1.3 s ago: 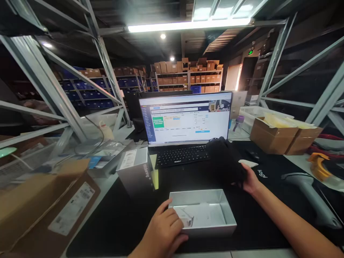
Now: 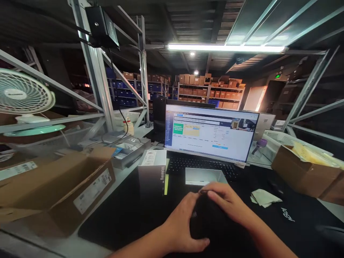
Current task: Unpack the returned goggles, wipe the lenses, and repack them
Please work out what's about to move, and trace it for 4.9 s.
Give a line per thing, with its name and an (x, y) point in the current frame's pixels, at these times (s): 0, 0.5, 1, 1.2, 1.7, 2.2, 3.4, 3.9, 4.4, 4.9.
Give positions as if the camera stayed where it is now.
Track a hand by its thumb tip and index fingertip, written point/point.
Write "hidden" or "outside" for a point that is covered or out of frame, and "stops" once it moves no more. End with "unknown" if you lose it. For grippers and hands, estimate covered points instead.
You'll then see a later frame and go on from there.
black zippered goggle case: (211, 219) (201, 196) (186, 194) (185, 193) (196, 207) (200, 236) hidden hidden hidden hidden
blue-rimmed goggles: hidden hidden hidden hidden (196, 193) (194, 214) (191, 197) (186, 190) (193, 191) (186, 198)
translucent plastic bag: hidden hidden hidden hidden (197, 195) (193, 215) (190, 196) (182, 192) (187, 193) (184, 198)
thin clear strap: hidden hidden hidden hidden hidden hidden (217, 191) (212, 184) (219, 201) (220, 163)
left hand: (205, 245)/(204, 194) (199, 203)/(195, 182) (174, 173)/(188, 178) (176, 175)/(187, 180) (201, 219)/(200, 200) (197, 241)/(199, 231) (183, 199)/(184, 191) (171, 191)/(175, 187) (175, 193)/(181, 187) (171, 200)/(178, 194)
right hand: (212, 192)/(204, 191) (208, 221)/(199, 225) (192, 233)/(186, 239) (199, 245)/(185, 232) (206, 206)/(204, 186) (213, 209)/(205, 208) (222, 179)/(214, 178) (226, 175)/(215, 180) (225, 196)/(222, 202) (228, 171)/(222, 168)

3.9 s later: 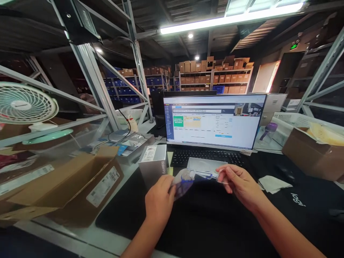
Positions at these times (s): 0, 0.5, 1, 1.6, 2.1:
blue-rimmed goggles: (185, 183) (192, 183) (185, 190) (189, 188) (188, 191)
translucent plastic bag: (182, 184) (186, 185) (183, 191) (188, 192) (187, 193)
thin clear strap: (211, 176) (218, 192) (220, 153) hidden hidden
left hand: (171, 184)/(176, 180) (175, 186)/(180, 180) (170, 193)/(177, 188) (178, 190)/(184, 180) (176, 190)/(186, 183)
right hand: (224, 167)/(215, 172) (224, 187)/(222, 193) (229, 161)/(222, 159) (197, 199)/(195, 183) (216, 181)/(212, 172)

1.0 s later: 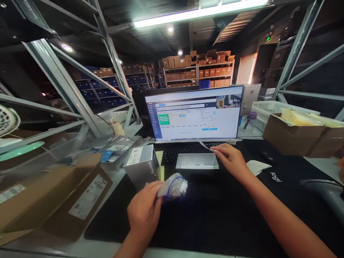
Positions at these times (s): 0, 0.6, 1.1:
left hand: (159, 192)/(165, 186) (168, 188)/(174, 177) (166, 188)/(175, 180)
right hand: (214, 153)/(209, 151) (187, 193)/(183, 178) (201, 173)/(198, 165)

